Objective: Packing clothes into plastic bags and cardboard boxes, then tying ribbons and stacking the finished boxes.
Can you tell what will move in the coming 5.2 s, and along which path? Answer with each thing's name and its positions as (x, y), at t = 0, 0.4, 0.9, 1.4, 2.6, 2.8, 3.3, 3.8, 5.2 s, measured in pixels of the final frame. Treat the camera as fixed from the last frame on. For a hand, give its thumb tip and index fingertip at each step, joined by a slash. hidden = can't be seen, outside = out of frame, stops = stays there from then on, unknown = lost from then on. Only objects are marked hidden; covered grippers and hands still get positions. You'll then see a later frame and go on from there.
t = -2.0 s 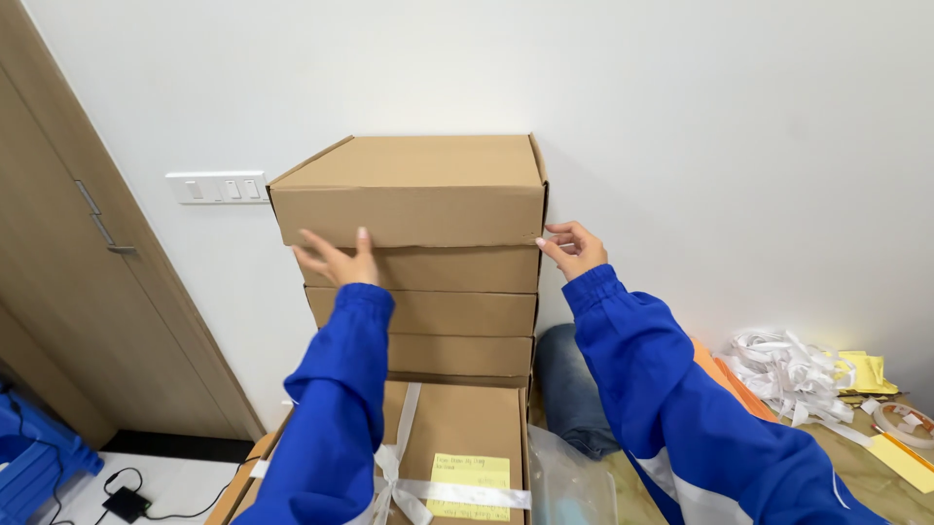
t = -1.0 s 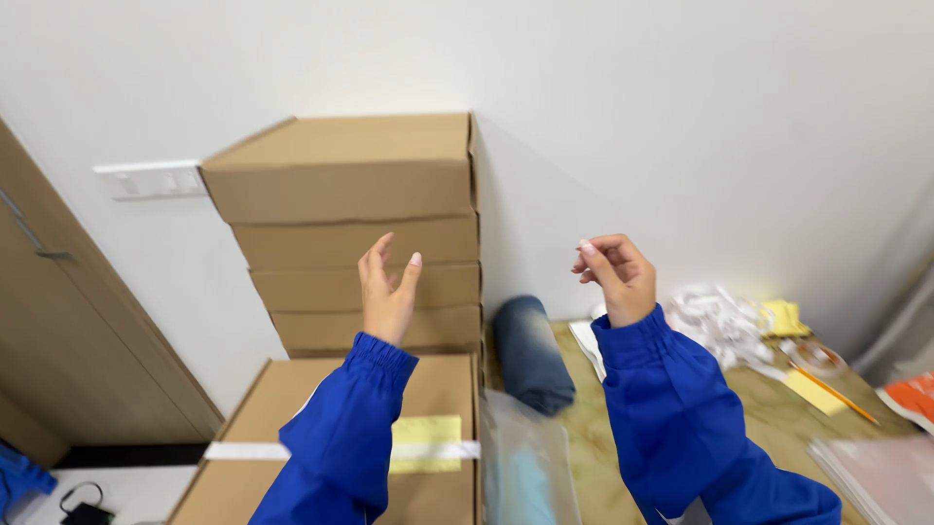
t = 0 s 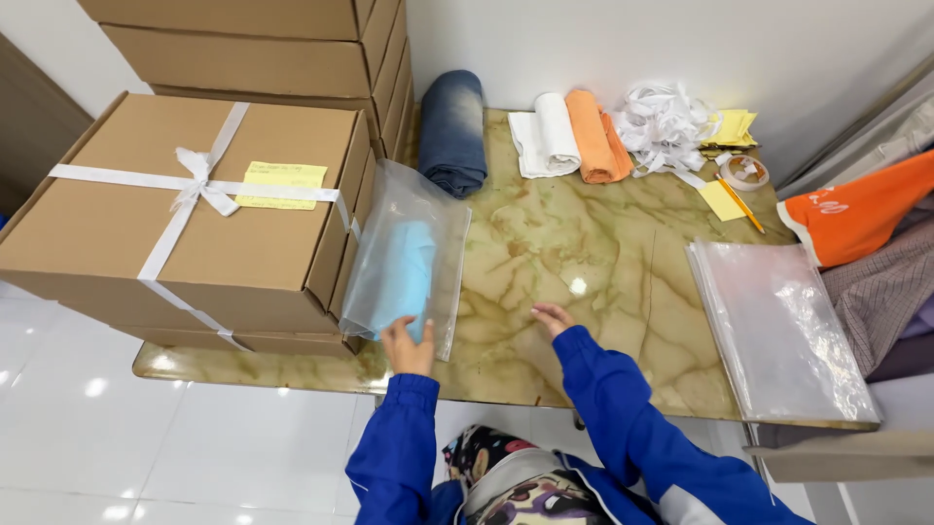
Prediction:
clear plastic zip bag: (409, 262) (417, 261) (526, 278) (549, 280) (566, 289) (557, 288) (566, 299) (572, 310) (503, 285)
rolled light blue garment: (406, 277) (400, 281) (441, 282) (479, 286) (479, 286) (479, 286) (489, 281) (485, 292) (698, 286)
left hand: (431, 323)/(412, 322) (448, 324)/(442, 328) (587, 342)/(587, 363) (596, 303)/(583, 300) (515, 292)/(511, 293) (569, 297)/(568, 300) (503, 280)/(505, 279) (456, 321)/(457, 321) (438, 299)/(421, 284)
right hand: (531, 307)/(536, 301) (545, 325)/(549, 320) (593, 287)/(593, 277) (577, 328)/(575, 290) (658, 318)/(673, 292) (623, 300)/(623, 287) (542, 271)/(523, 271) (465, 301)/(466, 280) (697, 284)/(725, 286)

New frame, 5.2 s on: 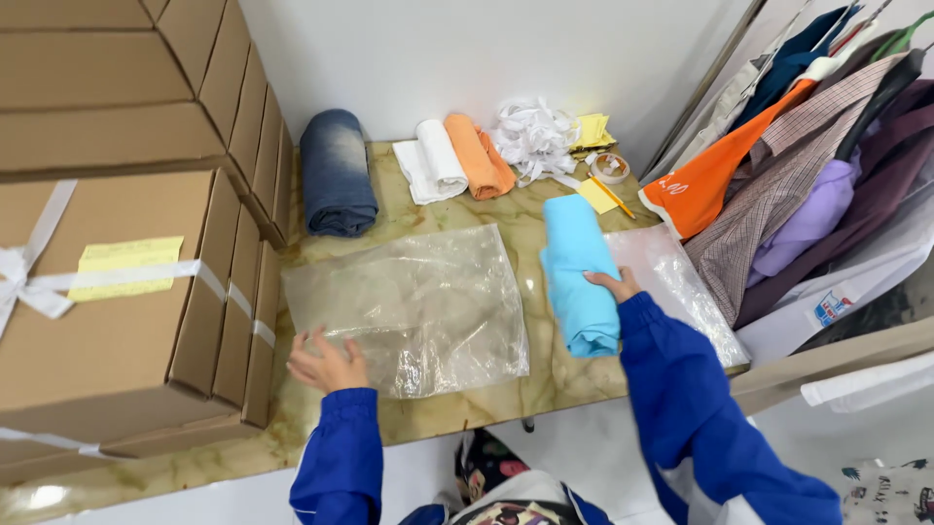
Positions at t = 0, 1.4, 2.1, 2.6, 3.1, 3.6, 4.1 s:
clear plastic zip bag: (409, 311) (409, 311) (419, 305) (422, 297) (425, 305) (445, 305) (447, 301)
rolled light blue garment: (581, 274) (460, 132) stops
left hand: (347, 340)/(323, 329) (428, 214)/(433, 210) (344, 294)/(335, 286) (329, 352)/(333, 358) (350, 382)/(348, 387) (345, 385)/(342, 394) (342, 376)/(341, 381)
right hand: (582, 272)/(608, 268) (471, 148)/(485, 142) (516, 299)/(530, 292) (521, 357)/(543, 340) (539, 355)/(550, 348) (566, 332)/(584, 319) (469, 349)/(468, 318)

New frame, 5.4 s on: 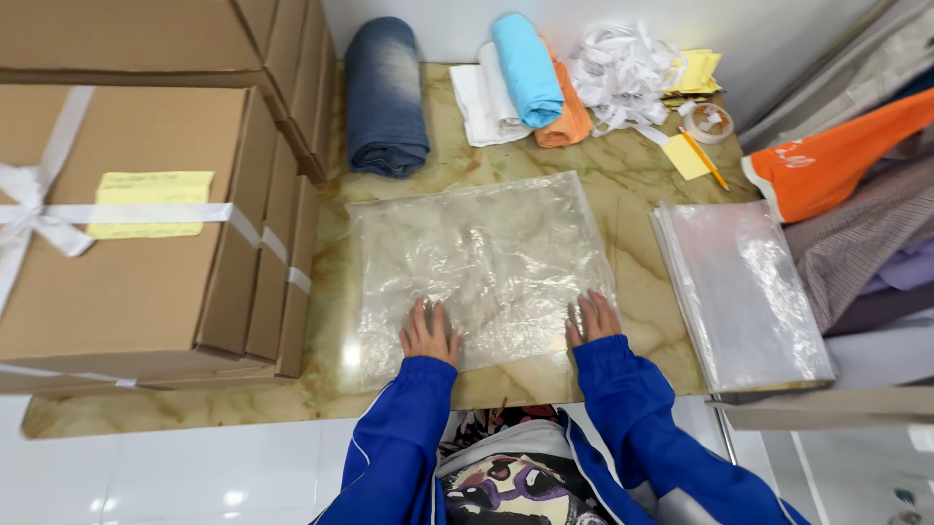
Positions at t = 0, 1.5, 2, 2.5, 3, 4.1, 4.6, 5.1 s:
left hand: (456, 331)/(436, 304) (465, 335)/(443, 308) (464, 337)/(442, 308) (465, 336)/(445, 308) (463, 337)/(444, 309) (443, 339)/(432, 315) (446, 287)/(425, 265) (418, 303)/(409, 282)
right hand: (569, 323)/(583, 298) (616, 327)/(631, 314) (620, 327)/(625, 326) (629, 319)/(632, 321) (626, 333)/(640, 323) (513, 311)/(516, 280) (571, 311)/(580, 279) (425, 320)/(416, 294)

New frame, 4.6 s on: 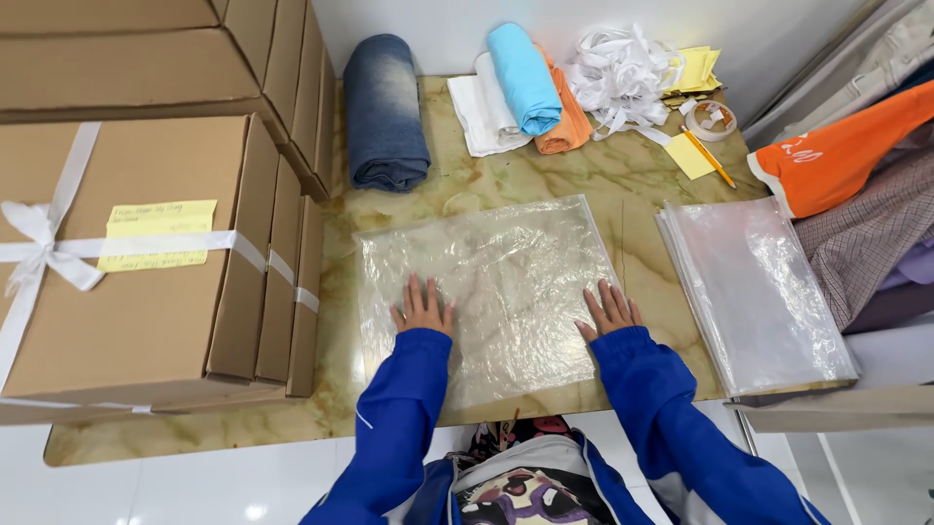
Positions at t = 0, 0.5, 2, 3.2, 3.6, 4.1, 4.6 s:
clear plastic zip bag: (485, 303) (497, 303) (502, 327) (529, 291) (554, 277) (544, 291) (520, 300)
left hand: (449, 304)/(427, 283) (421, 322)/(411, 300) (392, 263)/(370, 245) (491, 280)/(489, 284) (614, 287)/(609, 290) (503, 318)/(478, 298) (464, 322)/(460, 315)
right hand: (577, 323)/(584, 290) (429, 338)/(420, 312) (470, 275)/(470, 241) (599, 280)/(570, 287) (632, 280)/(605, 297) (603, 301)/(605, 295) (582, 325)/(583, 322)

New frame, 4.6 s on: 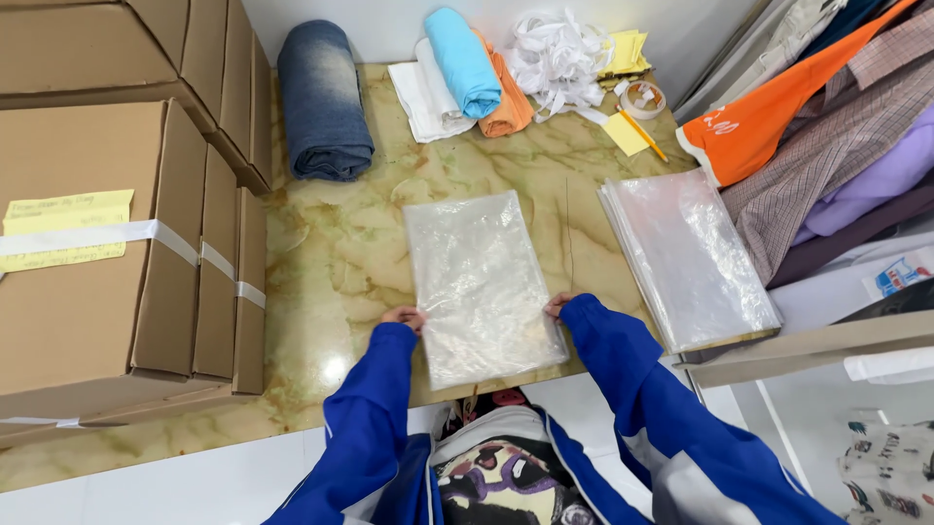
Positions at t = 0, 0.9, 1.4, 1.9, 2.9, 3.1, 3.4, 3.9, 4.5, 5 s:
clear plastic zip bag: (482, 287) (481, 292) (480, 301) (493, 291) (489, 323) (489, 315) (587, 264) (645, 267) (654, 264) (669, 268)
left hand: (426, 314)/(423, 307) (466, 319)/(449, 294) (457, 236)/(447, 216) (447, 312)/(429, 287) (439, 342)/(426, 348) (451, 325)/(447, 327) (549, 283)/(547, 278) (618, 285)/(609, 287) (615, 287)/(605, 288) (613, 275)/(601, 269)
right hand: (543, 307)/(544, 304) (498, 250)/(504, 224) (499, 254)/(504, 225) (500, 249)/(505, 224) (575, 359)/(590, 336) (561, 324)/(570, 316) (636, 257)/(640, 253) (690, 261)/(697, 258) (706, 257)/(711, 245) (724, 264)/(725, 245)

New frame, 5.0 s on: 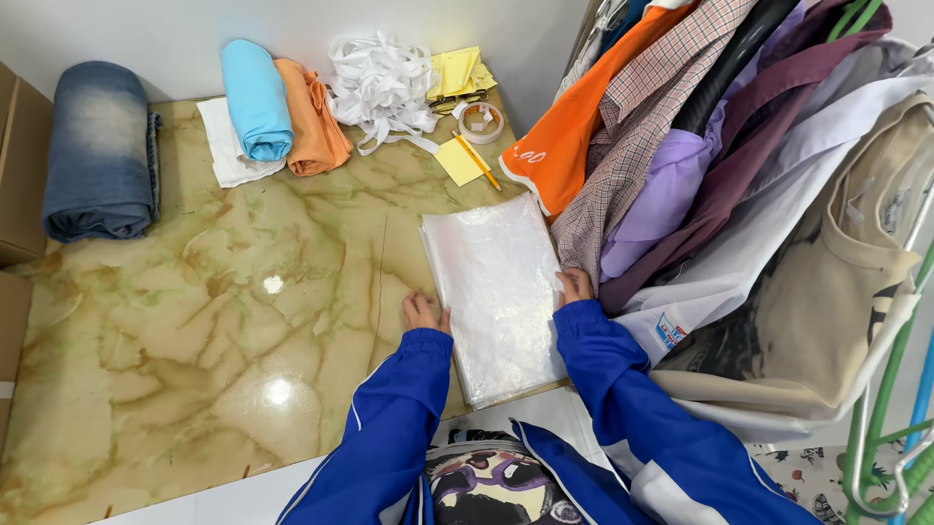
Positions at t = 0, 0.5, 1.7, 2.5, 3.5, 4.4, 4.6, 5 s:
clear plastic zip bag: (499, 298) (504, 300) (429, 295) stops
cardboard box with white ribbon and yellow note: (10, 328) (10, 328) (10, 328) (10, 328) outside outside outside outside
left hand: (449, 307)/(436, 301) (500, 355)/(476, 319) outside outside outside outside outside outside
right hand: (559, 289)/(557, 270) (526, 323)/(529, 289) (190, 274)/(187, 265) outside (6, 291)/(21, 285) outside outside/(16, 297) (32, 306)/(39, 294)

